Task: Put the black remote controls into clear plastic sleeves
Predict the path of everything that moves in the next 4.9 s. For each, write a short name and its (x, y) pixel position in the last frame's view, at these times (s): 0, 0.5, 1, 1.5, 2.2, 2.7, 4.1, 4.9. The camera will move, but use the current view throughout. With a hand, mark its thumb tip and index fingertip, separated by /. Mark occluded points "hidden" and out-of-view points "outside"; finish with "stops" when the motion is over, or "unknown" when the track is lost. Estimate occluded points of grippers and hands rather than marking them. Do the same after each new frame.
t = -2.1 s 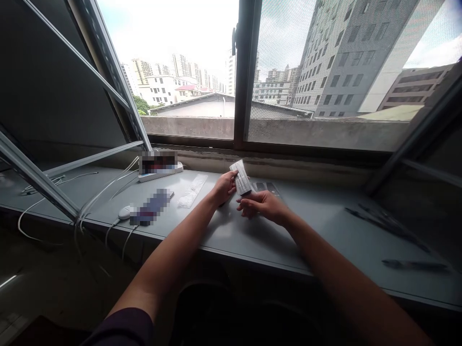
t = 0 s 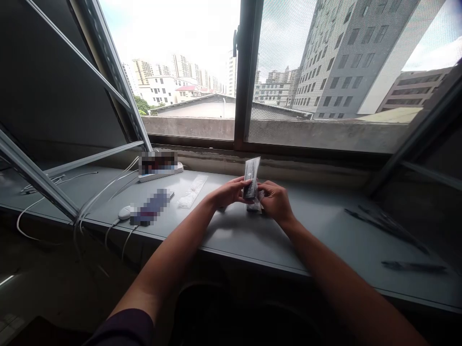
black remote in clear sleeve: (250, 180) (251, 180) (247, 174) (245, 175) (244, 191) (242, 193) (241, 199) (241, 199)
clear plastic sleeve: (193, 191) (193, 191) (193, 191) (193, 191) (193, 191) (193, 191) (189, 196) (241, 174)
left hand: (251, 182)/(256, 182) (252, 182)/(256, 181) (249, 178)/(253, 174) (248, 178)/(248, 173) (241, 181)/(242, 179) (239, 186)/(241, 185) (217, 185)/(210, 185) (241, 174)/(234, 161)
right hand: (258, 193)/(250, 190) (258, 191)/(252, 188) (258, 182)/(254, 186) (251, 188)/(253, 175) (248, 190)/(246, 193) (242, 208)/(237, 199) (243, 202)/(244, 206) (245, 198)/(245, 187)

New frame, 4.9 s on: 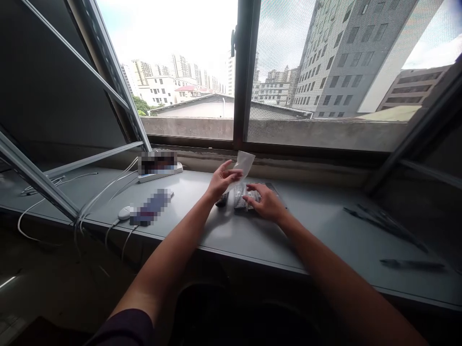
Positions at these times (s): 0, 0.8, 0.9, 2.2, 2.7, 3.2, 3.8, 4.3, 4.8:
clear plastic sleeve: (240, 174) (232, 171) (228, 177) (226, 176) (231, 176) (227, 177) (227, 180) (226, 181) (228, 176)
left hand: (240, 173)/(233, 161) (237, 170)/(242, 168) (242, 176)/(247, 175) (238, 173)/(241, 173) (234, 167)/(240, 170) (216, 168)/(225, 166) (213, 170)/(221, 167) (209, 171)/(218, 169) (225, 169)/(228, 168)
right hand: (244, 197)/(244, 187) (254, 185)/(252, 184) (251, 189)/(246, 188) (248, 193)/(243, 182) (246, 194)/(243, 190) (242, 200)/(238, 192) (241, 204)/(236, 188) (242, 201)/(235, 189) (244, 199)/(240, 184)

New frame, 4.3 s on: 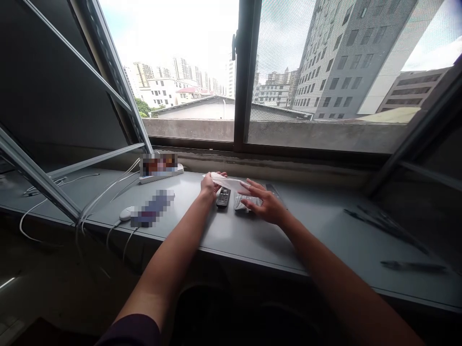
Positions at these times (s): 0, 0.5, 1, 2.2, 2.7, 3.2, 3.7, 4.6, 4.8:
black remote control: (224, 197) (224, 197) (224, 197) (221, 211) (226, 211) (251, 186) (259, 176) (263, 182) (260, 185)
clear plastic sleeve: (227, 183) (229, 178) (225, 175) (214, 172) (214, 173) (215, 174) (217, 176) stops
left hand: (211, 172)/(219, 171) (226, 170)/(229, 170) (230, 165)/(233, 169) (212, 161)/(216, 165) (212, 161)/(216, 164) (213, 164)/(215, 167) (215, 166)/(219, 169) (219, 166)/(222, 169) (219, 166)/(223, 170)
right hand: (242, 203)/(236, 190) (245, 200)/(241, 186) (246, 196)/(241, 185) (222, 235)/(215, 226) (222, 233)/(226, 231) (255, 183)/(256, 185) (255, 188)/(257, 182) (265, 176)/(257, 179) (261, 180)/(258, 182)

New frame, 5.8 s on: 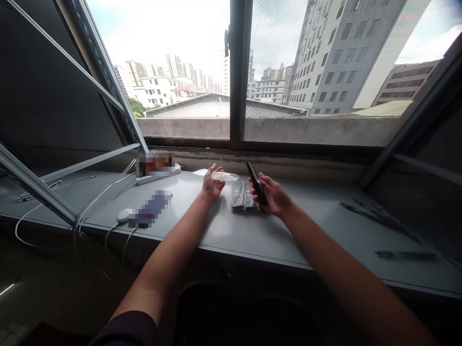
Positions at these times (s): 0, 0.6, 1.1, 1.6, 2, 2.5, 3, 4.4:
black remote control: (257, 185) (259, 185) (255, 179) (252, 187) (255, 174) (246, 182) (244, 190) (239, 187)
clear plastic sleeve: (216, 175) (216, 175) (216, 175) (216, 175) (215, 174) (207, 174) (205, 172) (213, 163)
left hand: (216, 164)/(219, 167) (215, 164)/(220, 168) (215, 164)/(219, 167) (215, 164)/(219, 167) (214, 164)/(218, 167) (202, 165)/(208, 167) (207, 163)/(212, 163) (229, 167)/(229, 170)
right hand: (259, 174)/(254, 178) (260, 179)/(251, 178) (253, 182)/(254, 178) (247, 190)/(248, 183) (250, 181)/(250, 177) (251, 181)/(247, 177) (249, 187)/(244, 187) (241, 192)/(242, 195)

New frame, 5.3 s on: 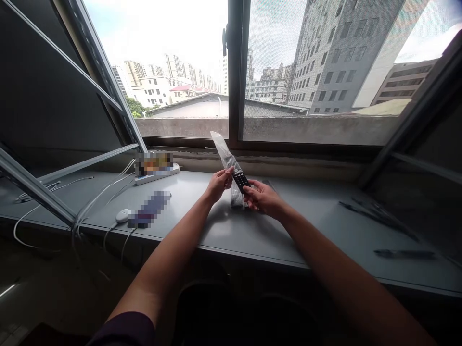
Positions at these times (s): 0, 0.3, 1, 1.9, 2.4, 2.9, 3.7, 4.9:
clear plastic sleeve: (224, 154) (230, 155) (237, 162) (231, 168) (234, 169) (236, 174) stops
left hand: (234, 168)/(229, 177) (235, 169)/(229, 181) (244, 180)/(237, 191) (231, 165)/(229, 175) (236, 170)/(232, 179) (237, 172)/(237, 177) (236, 171)/(234, 170) (233, 168)/(237, 169)
right hand: (242, 188)/(243, 183) (240, 189)/(239, 186) (244, 184)/(243, 185) (238, 190)/(243, 194) (240, 186)/(247, 194) (244, 182)/(248, 196) (238, 197)/(241, 192) (242, 192)/(248, 203)

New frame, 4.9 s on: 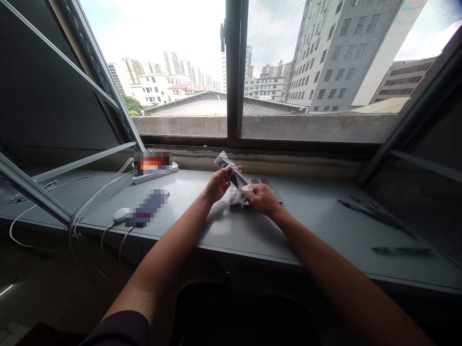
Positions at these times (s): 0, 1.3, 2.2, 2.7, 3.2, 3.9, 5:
black remote control: (233, 174) (229, 176) (236, 183) (237, 186) (244, 178) (225, 176) hidden
clear plastic sleeve: (234, 176) (234, 180) (236, 182) (238, 185) (244, 177) (225, 175) hidden
left hand: (231, 167)/(235, 167) (224, 165)/(227, 163) (237, 168)/(238, 176) (242, 171)/(243, 182) (243, 174)/(250, 181) (229, 174)/(227, 163) (241, 189)/(238, 185)
right hand: (240, 190)/(246, 202) (252, 171)/(243, 180) (232, 210)/(225, 215) (237, 210)/(232, 215) (240, 193)/(238, 195) (246, 182)/(245, 187) (242, 195)/(247, 187)

